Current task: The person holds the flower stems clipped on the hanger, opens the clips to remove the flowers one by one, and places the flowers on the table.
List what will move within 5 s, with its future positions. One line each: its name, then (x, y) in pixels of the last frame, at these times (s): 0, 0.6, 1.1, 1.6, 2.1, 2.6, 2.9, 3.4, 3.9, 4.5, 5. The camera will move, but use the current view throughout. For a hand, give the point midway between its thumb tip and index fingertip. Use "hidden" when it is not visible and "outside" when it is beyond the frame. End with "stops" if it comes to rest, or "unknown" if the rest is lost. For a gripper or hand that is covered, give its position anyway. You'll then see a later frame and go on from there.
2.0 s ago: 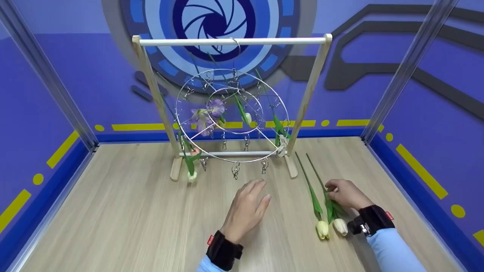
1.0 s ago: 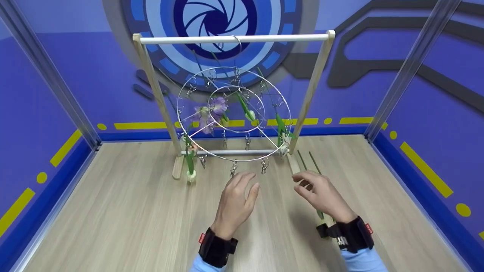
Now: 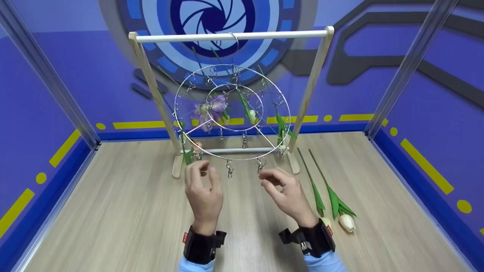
white tulip: (186, 151) (186, 151) (186, 151) (186, 151) (186, 151) (186, 151) (209, 161) (222, 165) (233, 173) (240, 182) (236, 185)
left hand: (214, 168) (205, 161) (215, 163) (229, 167) (239, 170) (223, 170) (214, 165) (223, 166) (231, 168) (232, 163) (231, 163)
right hand: (264, 181) (254, 183) (252, 184) (249, 183) (245, 182) (250, 179) (253, 177) (254, 177) (245, 184) (241, 191) (236, 197)

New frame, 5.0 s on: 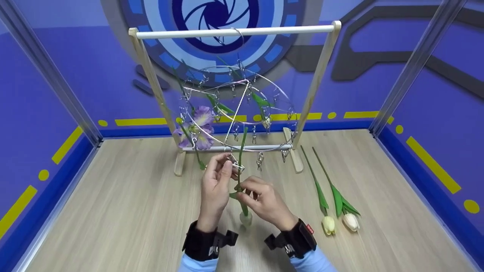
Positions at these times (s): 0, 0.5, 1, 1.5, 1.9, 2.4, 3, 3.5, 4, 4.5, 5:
white tulip: (240, 185) (240, 182) (243, 181) (244, 181) (245, 181) (249, 181) (252, 180) (256, 178) (262, 176) (273, 174) (290, 169)
left hand: (234, 161) (233, 163) (232, 164) (231, 165) (230, 165) (231, 164) (234, 163) (238, 166) (241, 168) (245, 172) (249, 172)
right hand: (239, 195) (243, 192) (247, 191) (248, 192) (248, 192) (251, 190) (254, 188) (257, 186) (262, 183) (271, 180) (288, 175)

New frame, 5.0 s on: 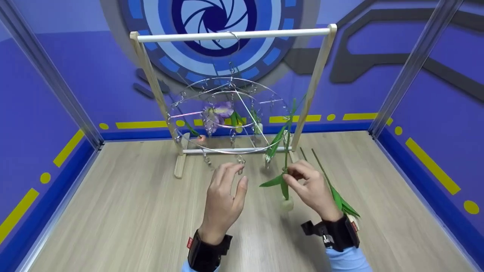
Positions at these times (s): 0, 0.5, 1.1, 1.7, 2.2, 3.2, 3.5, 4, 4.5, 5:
white tulip: (285, 171) (299, 171) (307, 173) (306, 177) (301, 182) (290, 192) (290, 193) (288, 194) (288, 195) (287, 197)
left hand: (248, 174) (248, 175) (249, 176) (256, 179) (260, 181) (267, 185) stops
right hand: (286, 176) (299, 178) (307, 179) (306, 180) (301, 184) (294, 191) (294, 191) (293, 191) (292, 193) (294, 199)

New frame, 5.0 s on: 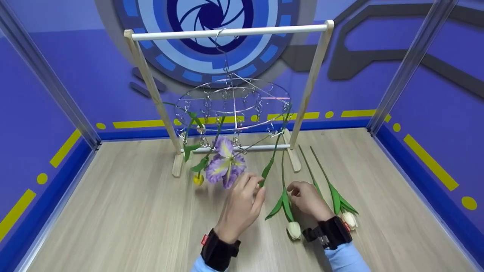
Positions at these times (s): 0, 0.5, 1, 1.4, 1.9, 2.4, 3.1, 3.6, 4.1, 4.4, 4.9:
round metal clip hanger: (233, 106) (233, 106) (233, 106) (233, 106) (233, 106) (233, 106) (233, 106) (226, 106) (228, 105) (226, 107) (220, 108)
white tulip: (186, 147) (186, 147) (186, 147) (186, 147) (186, 147) (186, 147) (186, 147) (200, 157) (217, 169) (227, 172) (237, 174)
left hand: (268, 186) (268, 187) (267, 186) (265, 185) (254, 178) (240, 172) (207, 163) (209, 161) (218, 161) (224, 162) (235, 163)
right hand: (292, 197) (291, 212) (293, 213) (292, 207) (287, 196) (281, 180) (254, 175) (240, 172) (234, 173) (232, 178) (243, 184)

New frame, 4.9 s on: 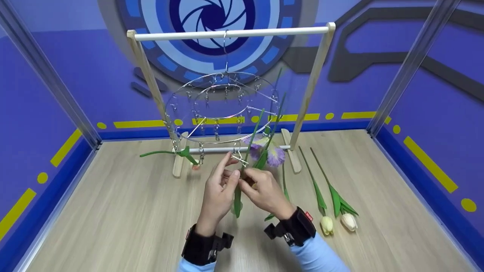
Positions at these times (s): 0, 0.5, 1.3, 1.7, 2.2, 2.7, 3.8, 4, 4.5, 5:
white tulip: (241, 174) (241, 174) (238, 173) (238, 173) (238, 172) (240, 172) (243, 174) (244, 174) (252, 175) (260, 173)
right hand: (244, 184) (243, 188) (240, 190) (242, 191) (242, 190) (245, 188) (249, 189) (250, 189) (257, 189) (263, 189)

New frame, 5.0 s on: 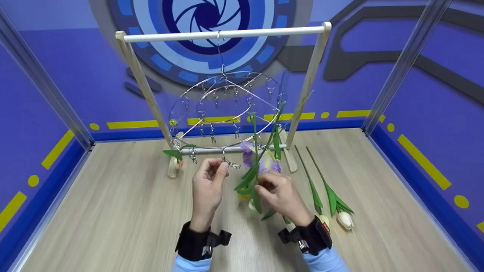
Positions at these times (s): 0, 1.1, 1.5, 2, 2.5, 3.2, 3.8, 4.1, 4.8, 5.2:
white tulip: (256, 175) (284, 174) (289, 171) (292, 174) (289, 178) (281, 186) (273, 193) (268, 197) (260, 202) (260, 202)
left hand: (229, 166) (234, 168) (234, 172) (229, 179) (227, 179) (229, 181) (232, 182) stops
right hand: (260, 189) (284, 182) (289, 177) (294, 178) (292, 181) (285, 189) (277, 195) (273, 200) (267, 197) (264, 199)

